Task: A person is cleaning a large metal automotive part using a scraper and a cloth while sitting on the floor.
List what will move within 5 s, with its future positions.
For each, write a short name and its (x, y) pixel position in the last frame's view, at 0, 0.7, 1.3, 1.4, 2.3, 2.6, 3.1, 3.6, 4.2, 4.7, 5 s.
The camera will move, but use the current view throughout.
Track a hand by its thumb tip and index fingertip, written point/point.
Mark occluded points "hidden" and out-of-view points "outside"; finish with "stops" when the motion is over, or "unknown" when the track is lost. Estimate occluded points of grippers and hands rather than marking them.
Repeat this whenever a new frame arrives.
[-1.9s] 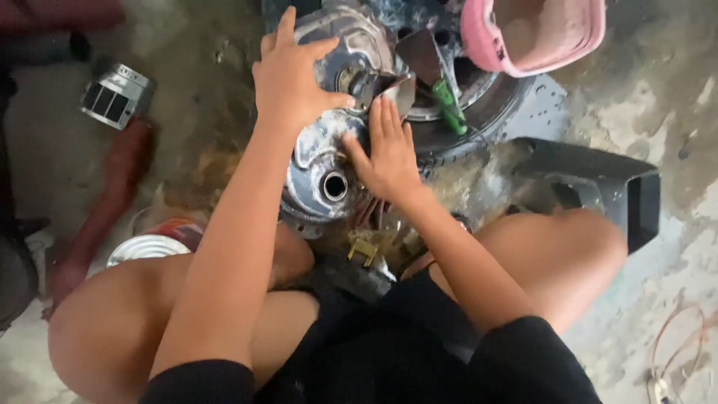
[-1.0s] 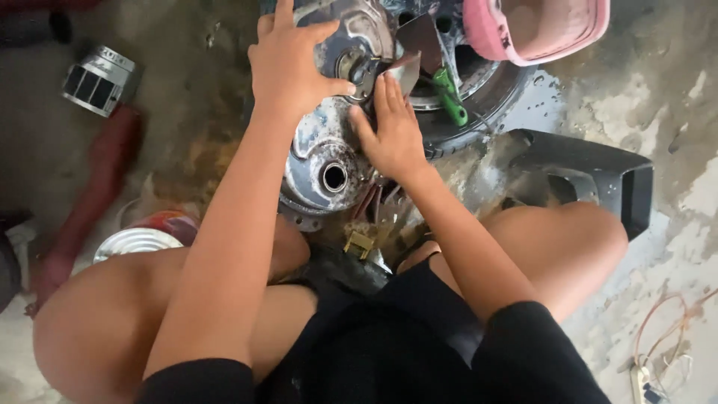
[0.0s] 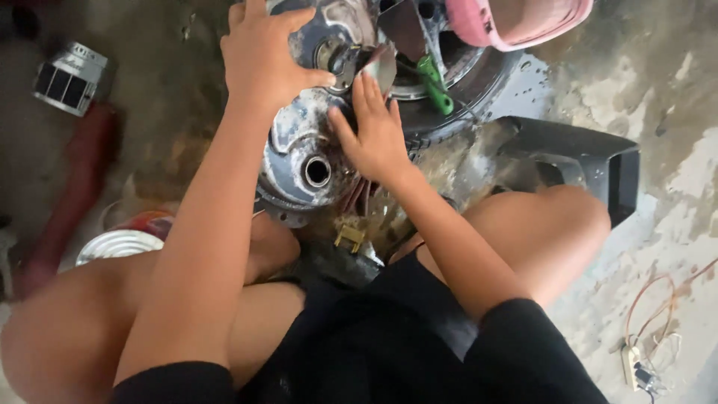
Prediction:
folded piece of sandpaper: (379, 68) (386, 99) (382, 93) (382, 85) (373, 90) (375, 88) (386, 111) (390, 88) (388, 96) stops
right hand: (333, 116)/(359, 77) (346, 146)/(365, 108) (343, 150)/(361, 103) (347, 137)/(362, 96) (337, 138)/(355, 95) (335, 134)/(356, 90) (359, 154)/(372, 123) (355, 122)/(370, 92) (343, 129)/(370, 96) (341, 126)/(365, 90) (343, 124)/(369, 90)

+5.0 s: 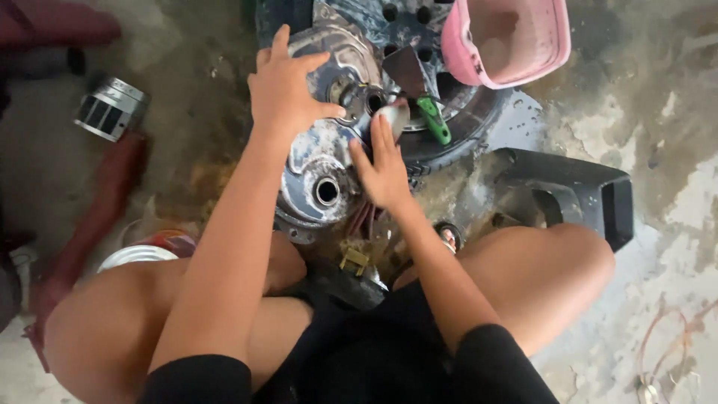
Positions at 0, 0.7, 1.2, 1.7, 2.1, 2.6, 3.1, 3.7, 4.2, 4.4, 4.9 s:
folded piece of sandpaper: (393, 121) (393, 128) (391, 134) (393, 129) (401, 111) (402, 122) (397, 132) (395, 154) (400, 144) (402, 135) (395, 140)
right hand: (353, 147)/(377, 118) (346, 159)/(377, 128) (339, 166)/(373, 134) (339, 152)/(378, 123) (353, 124)/(386, 104) (351, 141)/(384, 116) (348, 156)/(379, 129) (371, 170)/(378, 156) (364, 159)/(387, 136) (360, 142)/(385, 116) (347, 155)/(377, 126)

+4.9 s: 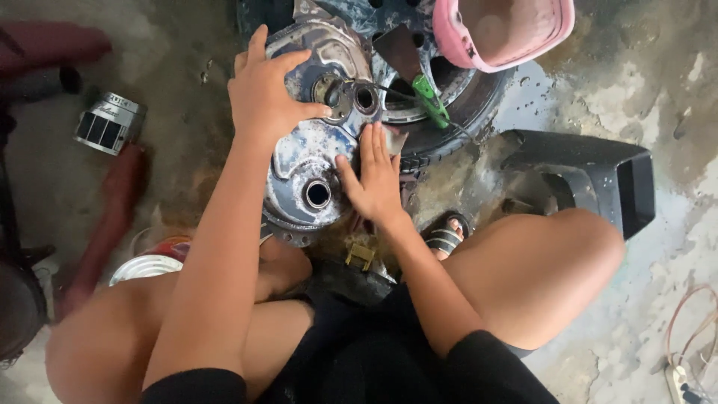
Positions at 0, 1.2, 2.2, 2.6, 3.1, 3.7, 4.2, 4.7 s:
folded piece of sandpaper: (388, 140) (386, 125) (370, 104) (372, 101) (364, 127) (373, 127) (367, 129) (375, 105)
right hand: (340, 161)/(369, 128) (387, 150)/(388, 132) (343, 142)/(371, 108) (349, 131)/(374, 102) (337, 164)/(368, 127) (339, 158)/(376, 127) (338, 170)/(371, 132) (348, 136)/(377, 107)

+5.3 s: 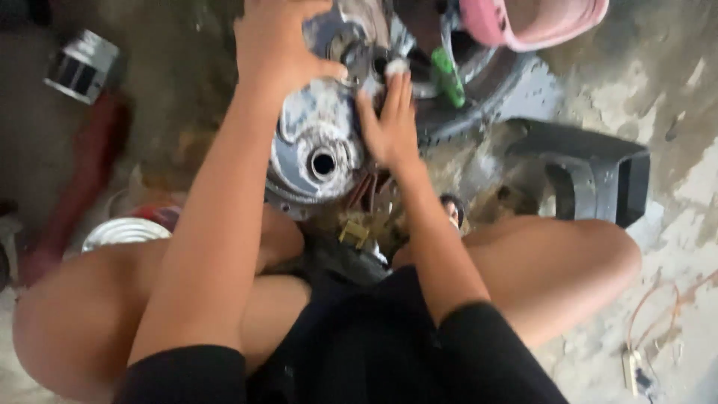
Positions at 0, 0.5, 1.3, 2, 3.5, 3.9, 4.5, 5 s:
folded piece of sandpaper: (396, 70) (381, 96) (394, 81) (380, 132) (405, 94) (405, 83) (395, 104) (388, 87)
right hand: (361, 100)/(399, 76) (343, 133)/(382, 102) (359, 99)/(394, 82) (349, 165)/(382, 133) (371, 99)/(400, 77) (366, 104)/(393, 83) (357, 119)/(387, 90) (359, 123)/(371, 86)

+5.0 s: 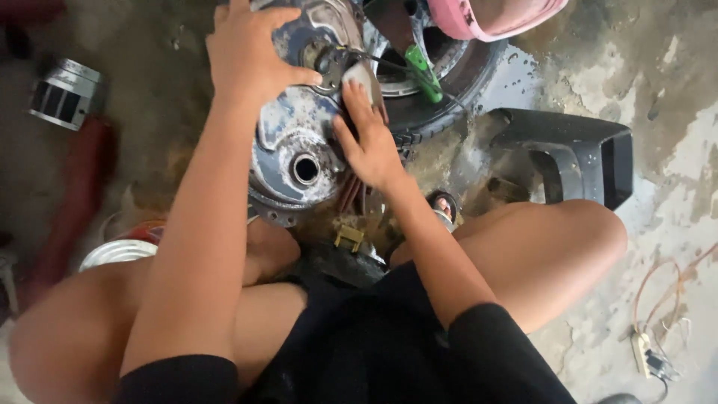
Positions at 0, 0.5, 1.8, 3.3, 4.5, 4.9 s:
metal fuel tank with peeling blue paint: (300, 101) (296, 101) (294, 98) (292, 103) (287, 119) (278, 122)
folded piece of sandpaper: (361, 85) (356, 86) (368, 95) (368, 103) (358, 114) (355, 122)
left hand: (309, 78)/(295, 15) (307, 74)/(292, 14) (303, 75)/(284, 19) (306, 80)/(287, 11) (300, 99)/(286, 36) (306, 99)/(280, 31)
right hand: (336, 124)/(345, 87) (338, 121)/(338, 90) (374, 136)/(356, 101) (348, 101)/(367, 100) (343, 121)/(365, 110) (338, 126)/(360, 116)

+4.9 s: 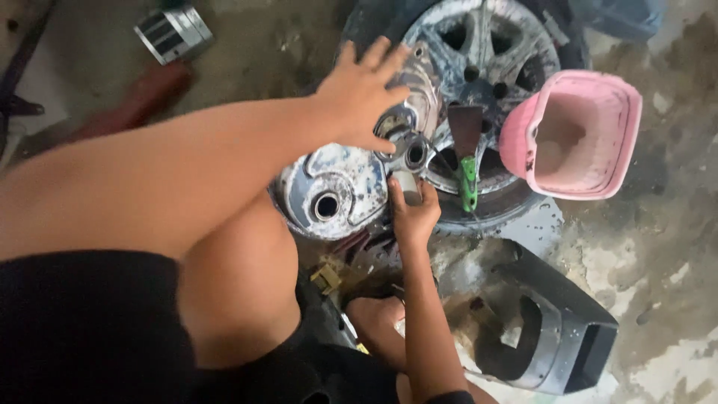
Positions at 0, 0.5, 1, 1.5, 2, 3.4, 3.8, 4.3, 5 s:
metal fuel tank with peeling blue paint: (350, 146) (337, 138) (342, 132) (347, 131) (342, 131) (344, 127) stops
folded piece of sandpaper: (406, 187) (393, 167) (394, 170) (394, 184) (391, 170) (401, 162) (390, 166) (389, 165) (395, 180)
left hand: (384, 145)/(402, 87) (380, 137)/(418, 83) (392, 132)/(419, 79) (395, 124)/(423, 73) stops
right hand: (392, 182)/(412, 185) (378, 163)/(406, 165) (380, 163)/(405, 172) (380, 175)/(404, 184) (375, 164)/(402, 172) (385, 158)/(413, 168) (374, 162)/(398, 168) (373, 161)/(396, 170) (385, 168)/(407, 175)

